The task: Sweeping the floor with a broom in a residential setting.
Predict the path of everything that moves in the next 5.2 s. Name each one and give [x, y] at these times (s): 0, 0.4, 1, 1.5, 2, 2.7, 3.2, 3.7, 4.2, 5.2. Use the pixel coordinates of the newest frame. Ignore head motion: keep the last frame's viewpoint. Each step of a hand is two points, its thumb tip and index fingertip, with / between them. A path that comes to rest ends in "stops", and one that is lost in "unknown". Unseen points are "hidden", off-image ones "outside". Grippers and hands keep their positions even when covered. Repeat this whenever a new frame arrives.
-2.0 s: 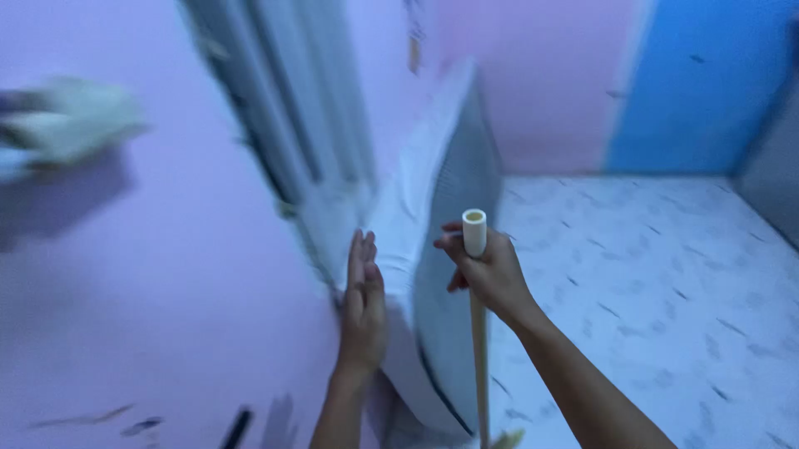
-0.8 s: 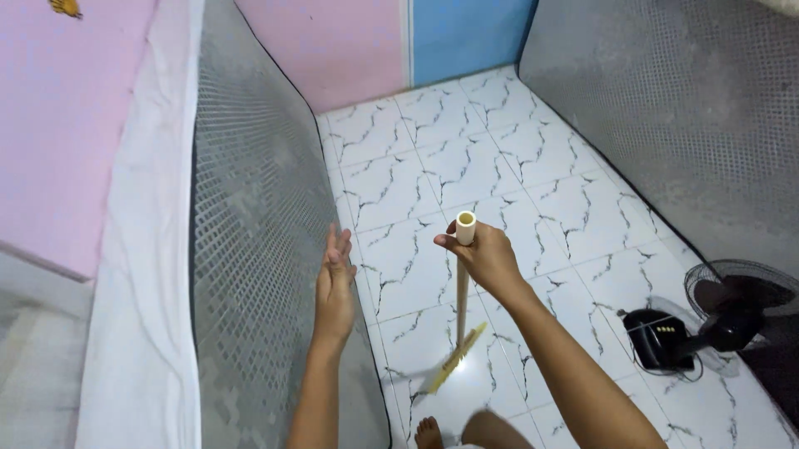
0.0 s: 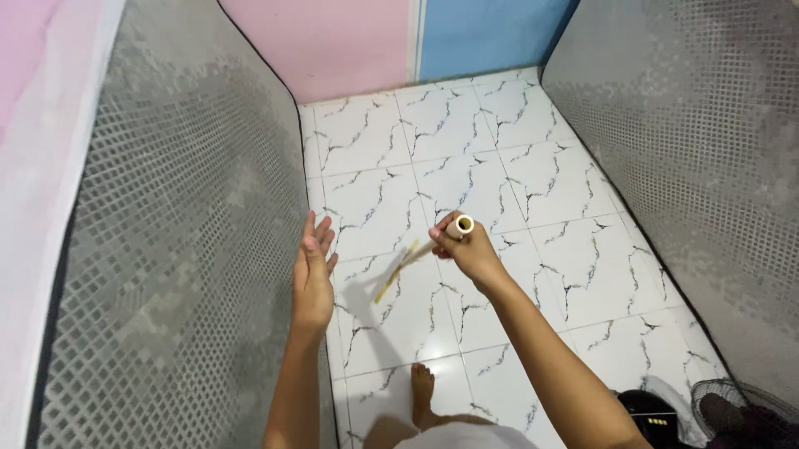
yellow broom with pale handle: [422, 251] [433, 191] [394, 85] [359, 76] [317, 27] [332, 67] [307, 55] [360, 81] [319, 22] [367, 10]
left hand: [305, 240]/[311, 215] [313, 169]/[315, 157] [297, 32]/[302, 39] [281, 18]/[285, 34] outside/[257, 15] outside/[255, 12] outside outside outside outside
right hand: [432, 232]/[438, 236] [463, 171]/[442, 159] [423, 53]/[418, 69] [380, 75]/[377, 81] [328, 31]/[330, 34] [351, 75]/[349, 80] [320, 73]/[322, 75] [367, 88]/[366, 95] [328, 33]/[326, 35] [353, 17]/[352, 22]

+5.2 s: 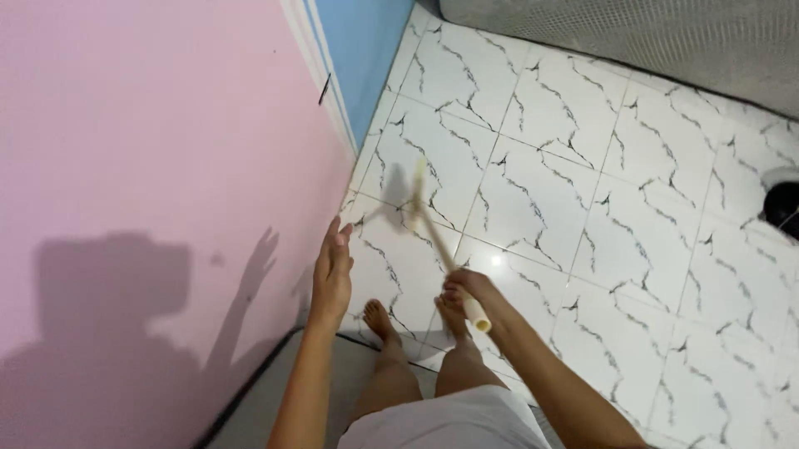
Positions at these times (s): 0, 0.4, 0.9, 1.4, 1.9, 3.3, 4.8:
yellow broom with pale handle: [438, 243] [433, 228] [429, 188] [511, 154] [425, 77] outside outside
left hand: [337, 234]/[336, 218] [335, 223]/[339, 209] [342, 162]/[349, 154] [370, 35]/[370, 43] outside/[400, 1] outside outside
right hand: [447, 275]/[449, 279] [455, 249]/[466, 261] [446, 221]/[457, 234] [521, 168]/[524, 171] [448, 104]/[457, 108] outside outside

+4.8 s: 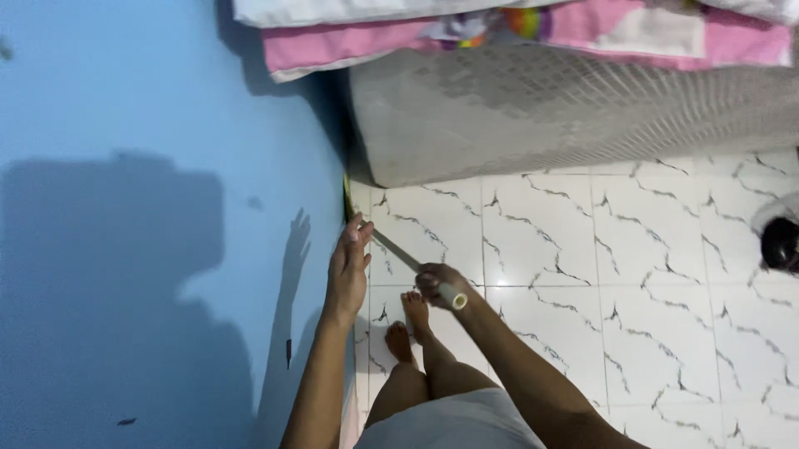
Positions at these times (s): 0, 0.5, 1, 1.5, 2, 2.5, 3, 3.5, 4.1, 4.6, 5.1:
yellow broom with pale handle: [391, 247] [519, 254] [450, 266] [587, 239] [547, 229] [664, 228] [570, 255] [673, 266] [668, 324] [650, 299] [684, 348]
left hand: [352, 233]/[359, 215] [399, 245]/[407, 222] [467, 228]/[465, 212] [553, 187]/[542, 178] [613, 170]/[588, 168] [634, 171]/[610, 169] [666, 175]/[639, 173] [690, 185]/[663, 182] [735, 199]/[710, 198] outside outside
right hand: [420, 265]/[430, 273] [524, 278]/[527, 291] [476, 287]/[476, 292] [583, 267]/[576, 275] [572, 255]/[561, 255] [647, 265]/[635, 263] [583, 293]/[573, 292] [656, 308]/[652, 306] [670, 364]/[660, 360] [645, 351]/[630, 345] [633, 358]/[638, 361]

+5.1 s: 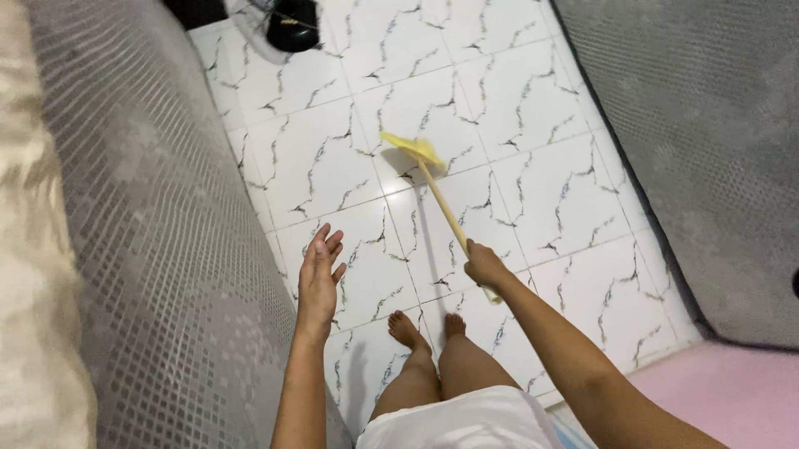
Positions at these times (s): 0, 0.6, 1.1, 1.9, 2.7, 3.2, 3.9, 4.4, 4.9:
yellow broom with pale handle: [444, 210] [510, 299] [460, 223] [449, 161] [508, 152] [608, 220] [582, 119] [617, 194] [704, 143]
left hand: [317, 241]/[328, 227] [358, 222]/[367, 211] [321, 225]/[332, 214] [314, 169]/[322, 165] [455, 81]/[452, 89] [565, 36]/[555, 52] outside outside/[636, 2] outside/[736, 16]
right hand: [472, 263]/[470, 247] [504, 307]/[505, 312] [470, 278]/[473, 268] [468, 195]/[469, 189] [526, 205]/[523, 197] [577, 261]/[581, 263] [579, 155]/[577, 159] [586, 193]/[585, 196] [697, 180]/[695, 185]

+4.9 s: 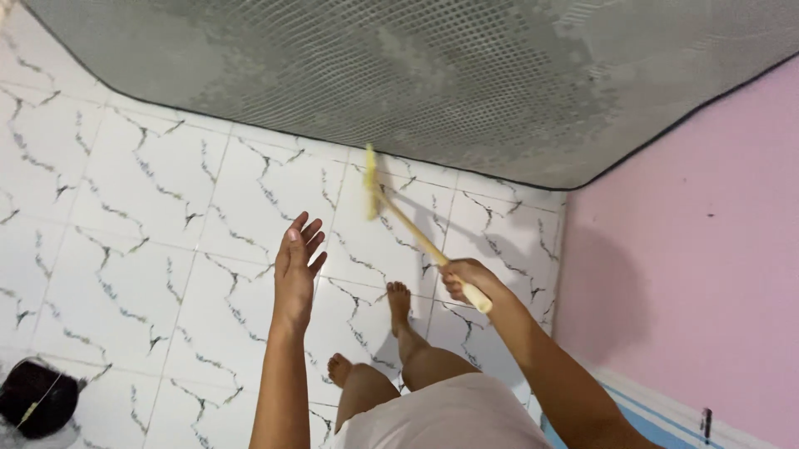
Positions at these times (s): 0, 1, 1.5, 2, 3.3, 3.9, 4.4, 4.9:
yellow broom with pale handle: [415, 232] [300, 158] [364, 196] [214, 139] [218, 153] [148, 115] [238, 107] [124, 85]
left hand: [292, 230]/[306, 216] [163, 166]/[189, 162] [57, 144]/[100, 144] [18, 173]/[63, 168] [64, 173]/[86, 180] [116, 237]/[133, 239] [96, 233]/[112, 232] [56, 195]/[80, 204]
right hand: [442, 271]/[446, 273] [329, 199]/[332, 201] [355, 220]/[356, 224] [255, 147]/[258, 150] [239, 110]/[248, 127] [194, 94]/[192, 98] [250, 63]/[256, 64] [175, 71]/[177, 75]

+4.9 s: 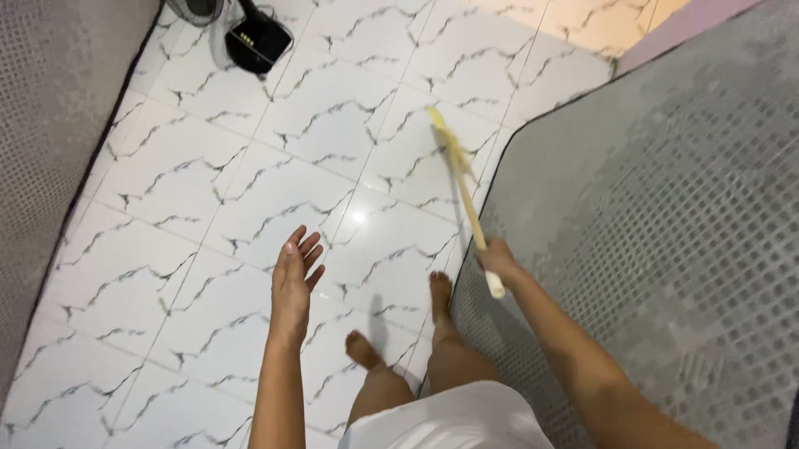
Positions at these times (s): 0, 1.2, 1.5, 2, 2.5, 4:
yellow broom with pale handle: [468, 205] [365, 193] [265, 276] [343, 149] [177, 229] [107, 167]
left hand: [289, 242]/[302, 229] [196, 280]/[217, 261] [129, 285]/[159, 265] [68, 315]/[110, 291] [14, 284]/[60, 268] outside
right hand: [477, 251]/[477, 248] [401, 232]/[403, 229] [312, 283]/[312, 285] [357, 171]/[361, 174] [230, 232]/[227, 225] [144, 172]/[152, 177]

